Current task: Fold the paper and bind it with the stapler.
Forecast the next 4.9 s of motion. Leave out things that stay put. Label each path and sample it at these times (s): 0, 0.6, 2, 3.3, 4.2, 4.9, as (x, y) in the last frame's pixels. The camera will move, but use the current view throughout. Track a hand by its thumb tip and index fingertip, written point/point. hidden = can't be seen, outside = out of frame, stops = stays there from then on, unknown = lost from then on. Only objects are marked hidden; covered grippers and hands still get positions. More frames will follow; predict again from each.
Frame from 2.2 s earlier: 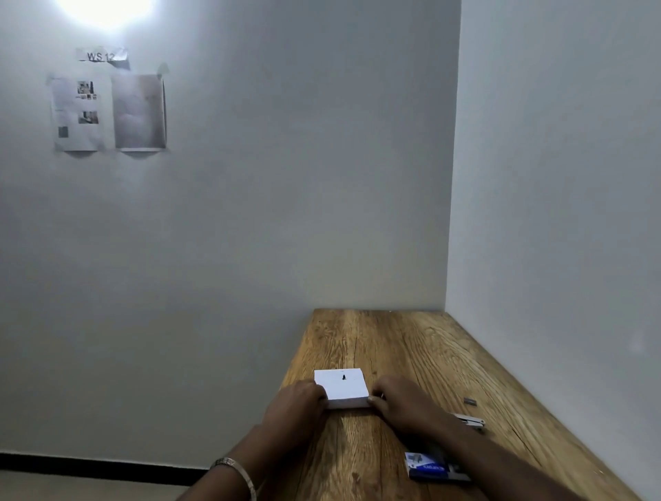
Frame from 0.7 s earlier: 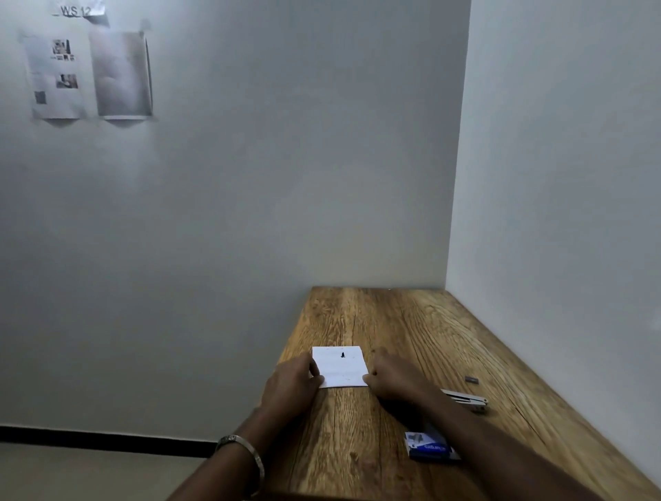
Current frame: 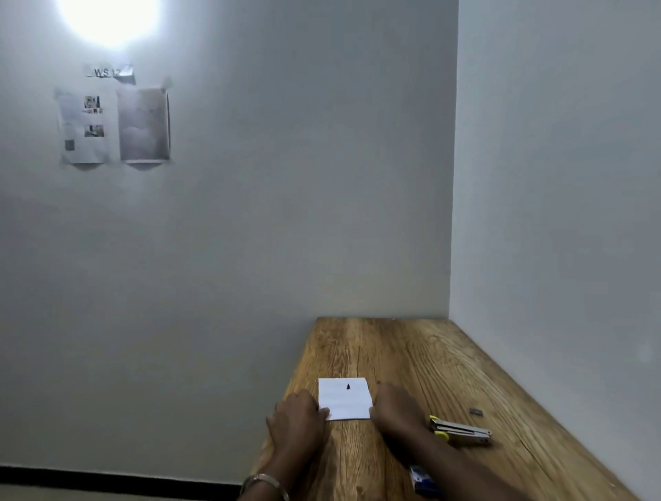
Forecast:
white paper: (345, 399) (345, 399) (342, 390) (337, 391) (348, 390) (362, 388)
yellow and silver stapler: (461, 432) (461, 432) (461, 432) (461, 432) (411, 396) (391, 404)
left hand: (326, 403)/(315, 403) (323, 400)/(319, 401) (352, 404)/(337, 401) (320, 406)/(319, 398) (327, 406)/(330, 400) (346, 403)/(350, 399)
right hand: (376, 402)/(378, 394) (376, 406)/(375, 404) (342, 401)/(361, 390) (424, 407)/(429, 387) (393, 407)/(405, 389) (374, 378)/(374, 404)

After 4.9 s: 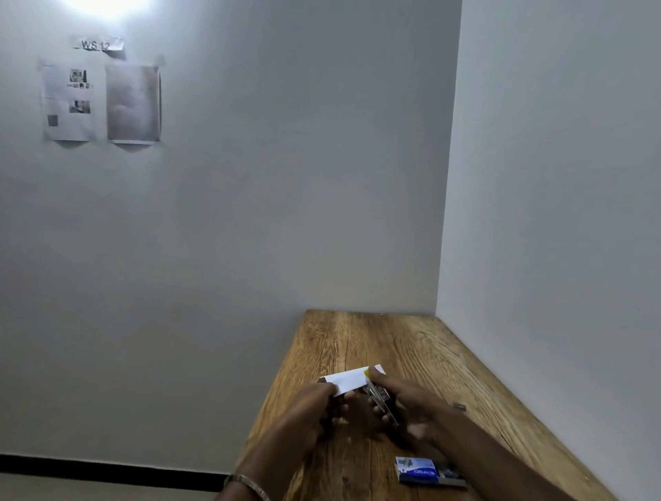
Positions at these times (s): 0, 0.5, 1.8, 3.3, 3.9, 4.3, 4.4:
white paper: (351, 380) (354, 379) (348, 384) (335, 393) (331, 398) (326, 379) (326, 373)
yellow and silver stapler: (380, 397) (381, 397) (415, 394) (451, 423) stops
left hand: (335, 395)/(338, 391) (342, 400)/(345, 399) (334, 402)/(335, 393) (312, 400)/(305, 380) (311, 412)/(310, 414) (307, 400)/(297, 411) (308, 391)/(299, 402)
right hand: (363, 371)/(362, 397) (359, 374)/(357, 391) (413, 409)/(411, 392) (361, 399)/(364, 386) (357, 409)/(349, 407) (348, 399)/(351, 405) (344, 393)/(345, 394)

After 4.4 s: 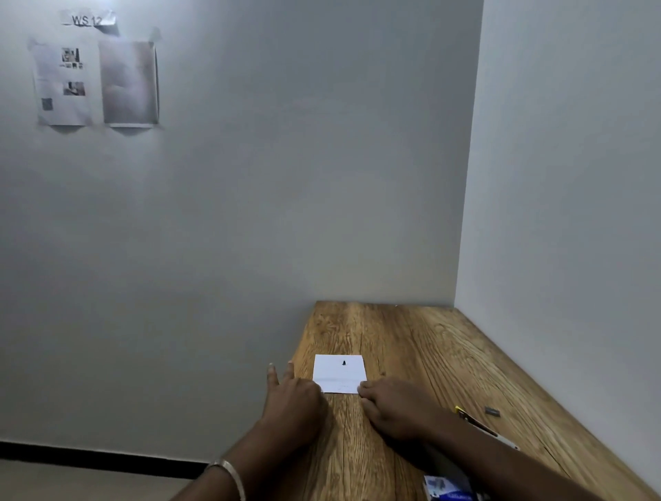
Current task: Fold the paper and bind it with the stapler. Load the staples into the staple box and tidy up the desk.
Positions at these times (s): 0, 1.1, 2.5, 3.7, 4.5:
white paper: (340, 374) (333, 314) (340, 323) stops
blue staple box: (452, 491) (452, 491) (452, 491) (466, 491) (461, 489)
left hand: (320, 393)/(310, 405) (321, 326)/(313, 327) (352, 402)/(358, 394) (453, 486)/(431, 448) outside/(438, 465)
right hand: (360, 396)/(361, 395) (334, 331)/(343, 319) (374, 409)/(388, 421) (496, 398)/(492, 381) (490, 405)/(482, 395)

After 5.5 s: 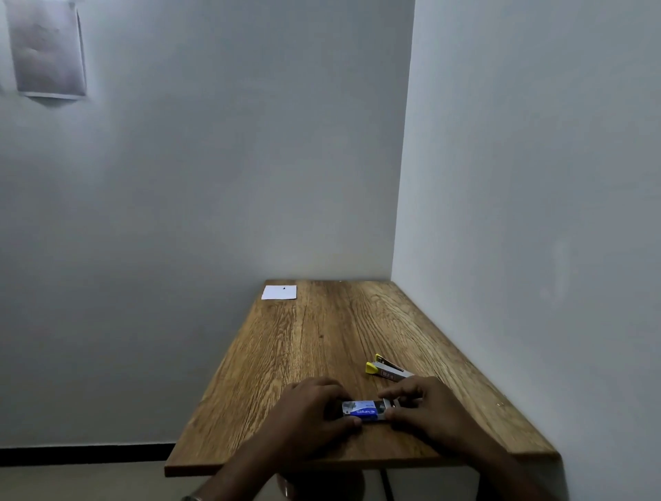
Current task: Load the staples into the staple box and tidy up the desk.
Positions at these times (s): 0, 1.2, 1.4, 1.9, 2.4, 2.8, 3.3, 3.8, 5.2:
right hand: (382, 414)/(378, 396) (390, 408)/(380, 399) (390, 408)/(379, 398) (383, 406)/(378, 404) (387, 402)/(381, 400) (399, 419)/(391, 404) (389, 410)/(380, 402) (385, 405)/(380, 402) (386, 404)/(381, 399)

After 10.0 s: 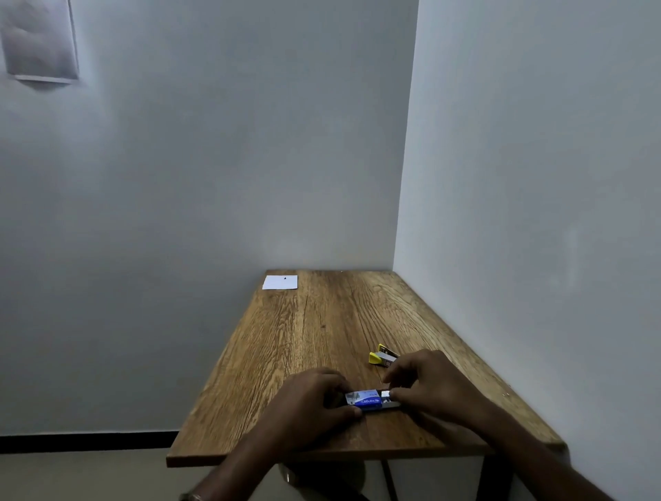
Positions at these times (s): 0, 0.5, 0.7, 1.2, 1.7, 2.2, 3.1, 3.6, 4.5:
right hand: (388, 392)/(380, 382) (391, 390)/(384, 377) (384, 394)/(378, 378) (390, 395)/(383, 379) (393, 385)/(384, 370) (394, 395)/(376, 375) (388, 393)/(374, 365) (382, 395)/(377, 374) (391, 388)/(387, 387)

